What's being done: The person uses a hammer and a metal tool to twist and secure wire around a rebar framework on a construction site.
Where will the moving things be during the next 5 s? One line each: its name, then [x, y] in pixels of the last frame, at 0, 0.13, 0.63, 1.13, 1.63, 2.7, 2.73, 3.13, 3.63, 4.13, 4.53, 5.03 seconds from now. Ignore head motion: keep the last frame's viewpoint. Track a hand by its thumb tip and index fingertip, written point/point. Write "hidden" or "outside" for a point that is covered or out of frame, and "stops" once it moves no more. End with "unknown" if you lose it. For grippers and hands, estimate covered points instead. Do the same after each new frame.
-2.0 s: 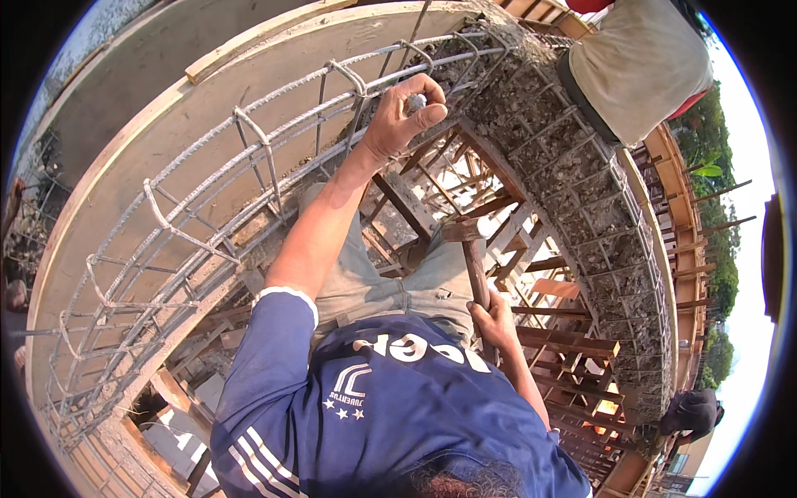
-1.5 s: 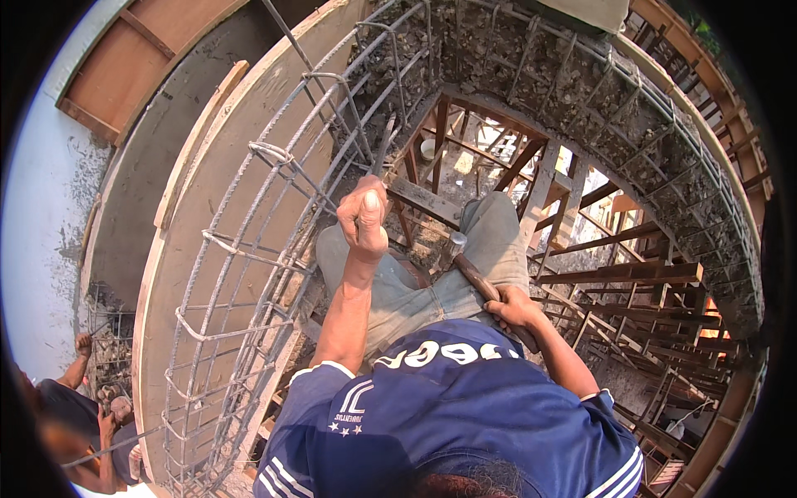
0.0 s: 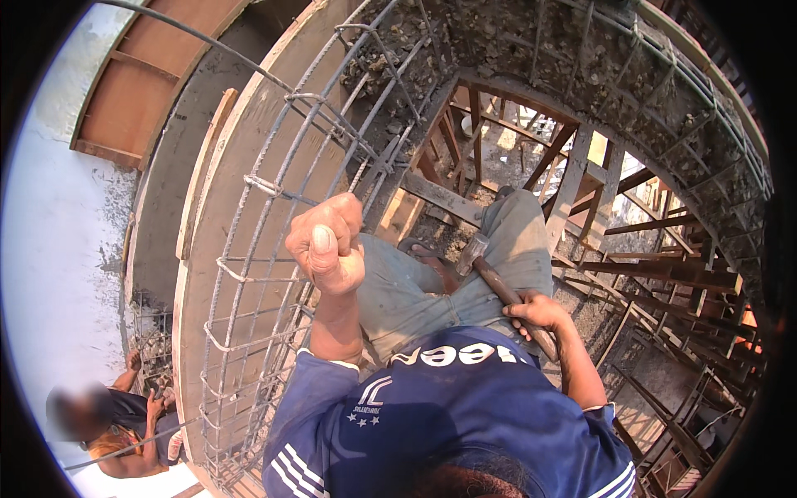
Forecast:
long steel rebar chisel: [357, 178] [364, 170] [359, 153] [437, 144] [432, 170] [423, 180] [420, 180] [419, 178] [420, 172] [402, 168] [411, 162] [417, 170]
wooden-handled club hammer: [504, 294] [505, 293] [506, 292] [646, 248] [731, 371] hidden hidden [575, 259] [636, 352] hidden [604, 290] [565, 263]
left hand: [323, 233]/[338, 250] [314, 239]/[328, 253] [296, 156]/[319, 197] [477, 150]/[441, 158] [498, 172]/[472, 182] [483, 174]/[458, 188] [482, 174]/[455, 189] [477, 165]/[454, 182] [482, 159]/[457, 176] [448, 134]/[436, 161] [458, 136]/[447, 158] [468, 151]/[449, 170]
right hand: [505, 310]/[510, 313] [506, 311]/[511, 314] [508, 311]/[511, 312] [615, 286]/[616, 238] unknown

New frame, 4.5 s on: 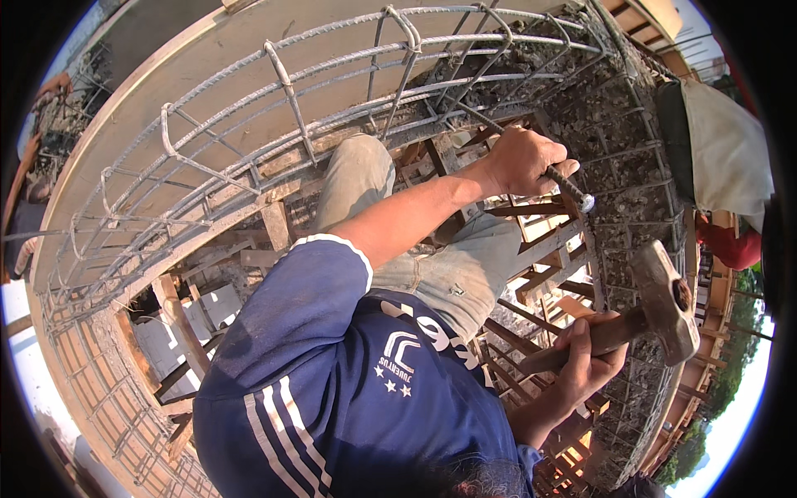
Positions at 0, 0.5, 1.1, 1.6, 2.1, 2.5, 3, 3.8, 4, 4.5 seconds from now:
long steel rebar chisel: [518, 146] [514, 154] [554, 54] [568, 196] [530, 82] [525, 94] [531, 72] [540, 164] [513, 188] [526, 181]
wooden-handled club hammer: [610, 332] [558, 301] [471, 311] [472, 312] [473, 313] [475, 311] [475, 312] [482, 314] [514, 324] [584, 410]
left hand: [572, 169]/[544, 170] [565, 181]/[535, 177] [579, 65]/[545, 79] [589, 210]/[562, 195] [563, 65]/[525, 81] [550, 61]/[506, 78] [552, 19]/[511, 40] [572, 180]/[529, 157] [529, 232]/[509, 208] [562, 220]/[532, 200]
right hand: [590, 324]/[607, 313] [538, 294]/[545, 297] [459, 319]/[463, 309] [463, 316]/[465, 304] [463, 315]/[466, 310] [464, 313]/[467, 310] [465, 313]/[467, 310] [470, 319]/[473, 309] [497, 328]/[502, 325] [565, 391]/[582, 390]

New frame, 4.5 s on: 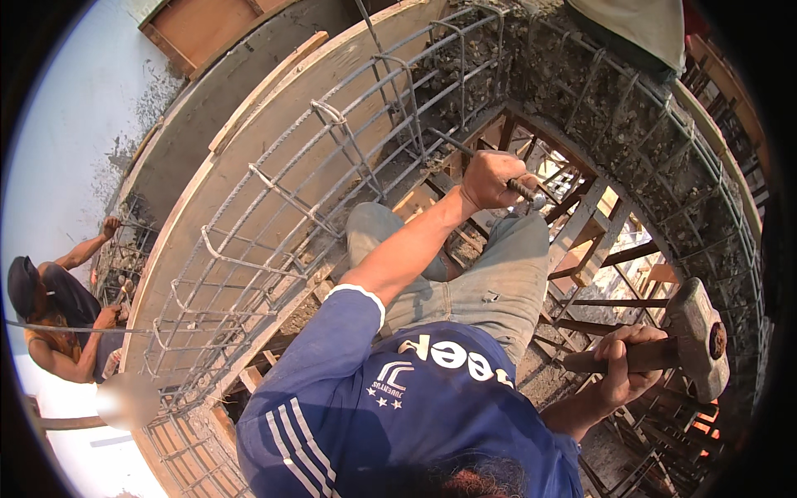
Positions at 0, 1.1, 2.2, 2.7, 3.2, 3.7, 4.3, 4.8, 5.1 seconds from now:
long steel rebar chisel: [486, 166] [465, 150] [445, 70] [472, 159] [478, 161] [474, 154] [483, 146] [487, 123] [493, 109]
wooden-handled club hammer: [650, 355] [533, 246] [516, 304] [516, 302] [565, 294] [675, 370] [725, 406] [666, 263] hidden
left hand: [537, 178]/[503, 178] [518, 152]/[492, 164] [465, 53]/[455, 86] [518, 177]/[486, 175] [532, 187]/[493, 183] [529, 175]/[500, 175] [538, 156]/[512, 160] [544, 119]/[525, 133] [548, 104]/[538, 110]
right hand: [617, 342]/[637, 333] [547, 256]/[557, 241] [514, 326]/[523, 319] [513, 321]/[516, 317] [548, 307]/[552, 302] [690, 447]/[698, 440] unknown

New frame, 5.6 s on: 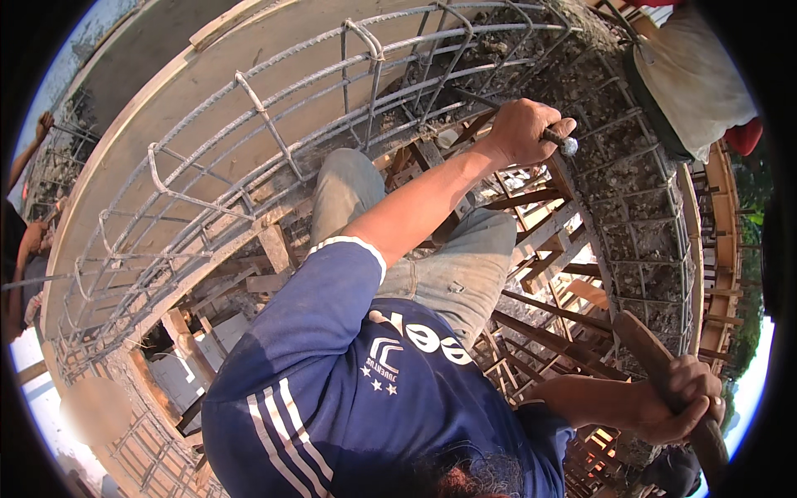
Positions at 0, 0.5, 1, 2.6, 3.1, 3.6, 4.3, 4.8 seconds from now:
long steel rebar chisel: [514, 116] [524, 129] hidden [577, 95] [552, 100] [578, 101] [544, 132] [524, 149]
wooden-handled club hammer: [682, 401] [540, 281] [476, 291] [645, 387] [573, 225] [711, 318] [470, 305] [477, 301]
left hand: [572, 129]/[545, 137] [557, 115]/[527, 128] [586, 32]/[570, 41] [601, 121]/[567, 106] [580, 128]/[559, 115] [595, 133]/[577, 120] [618, 69]/[600, 75] [567, 198]/[564, 191]
right hand: [703, 413]/[711, 399] [519, 288]/[526, 278] [467, 300]/[468, 292] [651, 382]/[660, 370] [556, 250]/[560, 233] [699, 374]/[707, 362] [461, 316]/[462, 311] [466, 313]/[466, 314]

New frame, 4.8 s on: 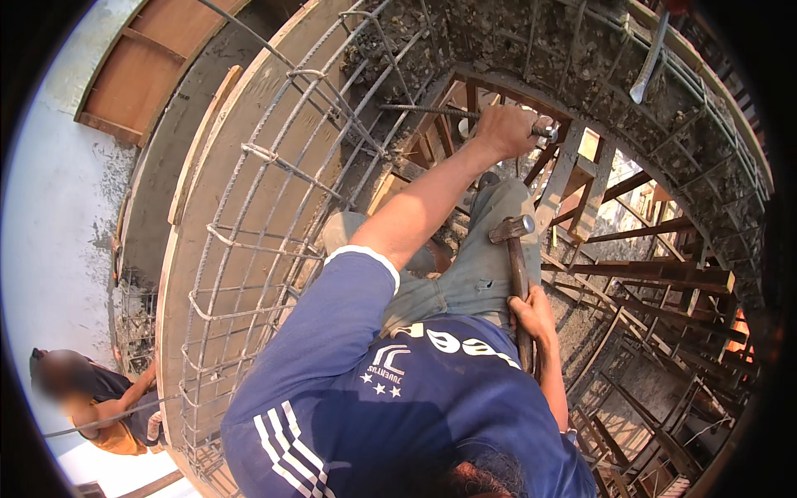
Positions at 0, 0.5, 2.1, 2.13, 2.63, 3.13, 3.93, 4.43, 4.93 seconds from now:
long steel rebar chisel: [463, 115] [459, 152] [447, 116] [448, 116] [471, 124] [437, 140] [455, 165] [409, 101] [414, 122]
wooden-handled club hammer: [519, 280] [525, 283] [518, 238] [514, 243] [498, 261] [498, 258] [512, 288] [718, 286] [538, 180]
left hand: [536, 126]/[531, 122] [526, 200]/[522, 196] [510, 138]/[505, 129] [514, 138]/[506, 131] [535, 159]/[531, 154] [516, 172]/[508, 169] [536, 236]/[514, 203] [486, 72]/[451, 97] [470, 87]/[452, 109]
right hand: [512, 297]/[515, 298] [516, 303]/[518, 297] [508, 259]/[512, 250] [507, 264]/[511, 255] [494, 274]/[505, 264] [495, 272]/[507, 263] [495, 264]/[500, 261] [681, 288]/[688, 265] [525, 211]/[529, 194]

